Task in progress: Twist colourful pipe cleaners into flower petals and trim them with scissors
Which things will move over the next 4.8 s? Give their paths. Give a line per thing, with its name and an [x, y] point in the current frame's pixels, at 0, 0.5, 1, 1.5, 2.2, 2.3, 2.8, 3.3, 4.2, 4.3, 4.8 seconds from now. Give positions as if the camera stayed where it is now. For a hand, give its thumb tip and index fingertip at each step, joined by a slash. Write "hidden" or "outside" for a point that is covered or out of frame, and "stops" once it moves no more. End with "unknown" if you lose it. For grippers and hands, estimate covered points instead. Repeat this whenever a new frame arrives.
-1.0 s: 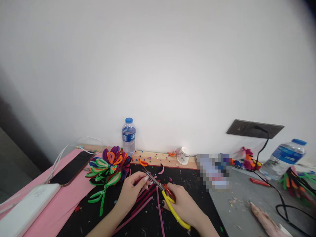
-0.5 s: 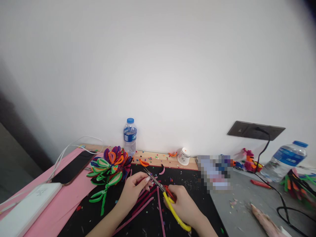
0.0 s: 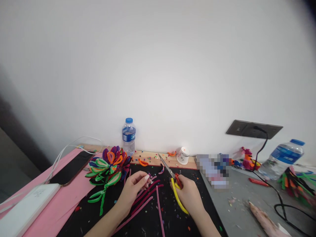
blue and magenta pipe cleaner petal: [148, 182] [144, 180] [154, 190] [160, 189] [162, 192] [162, 191] [160, 193] [163, 191] [161, 193] [161, 195] [161, 190]
left hand: [149, 177]/[150, 180] [147, 175]/[148, 171] [151, 181]/[149, 182] [159, 190]/[158, 191] [162, 194]/[160, 205] [162, 194]/[159, 205] [163, 195]/[160, 204] [164, 195]/[162, 199] [163, 199]/[157, 200] [163, 199]/[157, 200] [160, 192]/[155, 195]
right hand: [177, 184]/[180, 190] [181, 177]/[179, 175] [162, 196]/[162, 199] [167, 186]/[168, 193] [165, 184]/[167, 193] [165, 184]/[165, 194] [163, 188]/[165, 200] [163, 188]/[169, 198] [163, 189]/[166, 200] [163, 188]/[166, 200] [167, 184]/[171, 197]

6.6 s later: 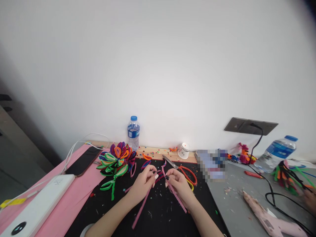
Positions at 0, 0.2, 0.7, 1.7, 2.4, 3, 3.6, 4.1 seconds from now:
pink pipe cleaner: [175, 193] [176, 199] [173, 192] [166, 177] [159, 193] [157, 196] [157, 198] [159, 179]
pink pipe cleaner: [143, 205] [151, 209] [163, 194] [167, 191] [174, 200] [175, 202] [173, 199] [172, 198]
left hand: [158, 175]/[157, 174] [161, 179]/[160, 180] [155, 171]/[153, 170] [152, 168]/[151, 165] [160, 178]/[160, 178] [163, 183]/[161, 181] [164, 187]/[159, 183] [161, 182]/[163, 176]
right hand: [167, 176]/[168, 176] [163, 183]/[164, 182] [166, 177]/[163, 173] [172, 172]/[170, 176] [164, 180]/[166, 185] [162, 183]/[163, 184] [163, 183]/[162, 185] [170, 175]/[172, 178]

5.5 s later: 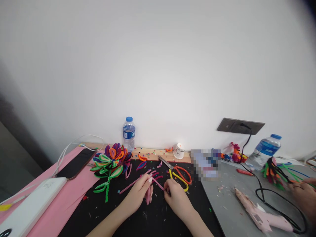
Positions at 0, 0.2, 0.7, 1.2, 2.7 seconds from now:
pink pipe cleaner: [149, 194] [144, 198] [148, 195] [149, 185] [150, 176]
pink pipe cleaner: [158, 184] [163, 181] [157, 195] [156, 187] [147, 170]
left hand: [152, 178]/[152, 187] [150, 182]/[148, 191] [149, 189]/[152, 178] [150, 182]/[152, 169] [152, 172]/[155, 176]
right hand: [169, 192]/[165, 191] [172, 194]/[169, 193] [168, 202]/[166, 204] [165, 194]/[162, 194] [161, 173]/[161, 173]

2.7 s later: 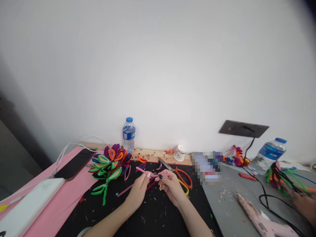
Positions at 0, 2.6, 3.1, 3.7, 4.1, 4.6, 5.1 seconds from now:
pink pipe cleaner: [150, 179] [155, 181] [155, 180] [156, 179] [156, 178] [156, 178] [152, 179]
pink pipe cleaner: [147, 172] [157, 178] [158, 178] [159, 177] stops
left hand: [151, 174]/[155, 179] [154, 182]/[156, 183] [152, 180]/[152, 186] [151, 179]/[155, 181] [151, 179]/[153, 184] [150, 178]/[152, 186] [151, 176]/[152, 185]
right hand: [160, 176]/[160, 175] [164, 172]/[165, 178] [164, 173]/[166, 179] [165, 172]/[167, 178] [165, 171]/[167, 179] [165, 171]/[167, 179] [166, 171]/[162, 171]

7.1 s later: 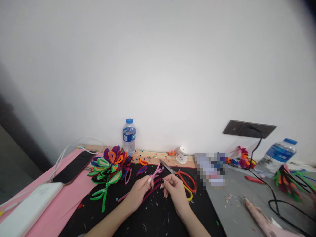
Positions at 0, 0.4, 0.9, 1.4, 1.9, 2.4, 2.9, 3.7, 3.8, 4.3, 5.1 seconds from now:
pink pipe cleaner: [152, 182] [157, 184] [155, 187] [158, 186] [159, 188] [158, 189] [160, 195] [160, 196] [160, 195] [159, 196] [156, 192]
pink pipe cleaner: [157, 172] [162, 179] [164, 181] [162, 185] [163, 187] [162, 187] [162, 191] [160, 182] [161, 181] [161, 183] [163, 181]
left hand: [152, 177]/[152, 188] [154, 183]/[152, 197] [153, 180]/[153, 193] [154, 182]/[151, 194] [153, 183]/[148, 193] [154, 184]/[147, 194] [153, 185]/[147, 196] [152, 191]/[149, 202] [152, 191]/[149, 202] [153, 190]/[150, 202] [156, 187]/[155, 198]
right hand: [162, 180]/[164, 182] [162, 185]/[158, 181] [160, 185]/[157, 196] [158, 188]/[153, 187] [159, 188]/[156, 189] [158, 189]/[158, 190] [157, 189]/[158, 196] [157, 191]/[158, 197] [157, 190]/[158, 196] [157, 191]/[158, 196] [160, 185]/[159, 189]

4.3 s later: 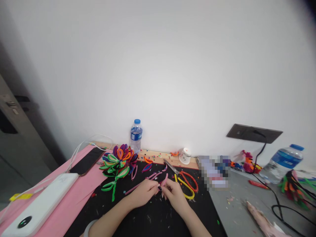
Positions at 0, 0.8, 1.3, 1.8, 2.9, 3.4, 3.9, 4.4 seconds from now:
pink pipe cleaner: [163, 192] [160, 187] [158, 190] [158, 191] [168, 197] [169, 199] [171, 196] [164, 181]
pink pipe cleaner: [165, 180] [167, 178] [167, 179] [164, 178] [166, 178] [164, 178] [165, 179] [160, 175]
left hand: [158, 186]/[155, 196] [160, 182]/[159, 193] [161, 186]/[157, 196] [161, 187]/[157, 197] [161, 188]/[159, 195] [162, 188]/[157, 194] [162, 186]/[160, 194] [160, 179]/[158, 188]
right hand: [161, 186]/[162, 191] [164, 181]/[163, 185] [164, 183]/[165, 189] [163, 186]/[165, 191] [163, 185]/[163, 192] [161, 186]/[162, 194] [163, 184]/[167, 191] [166, 179]/[166, 178]

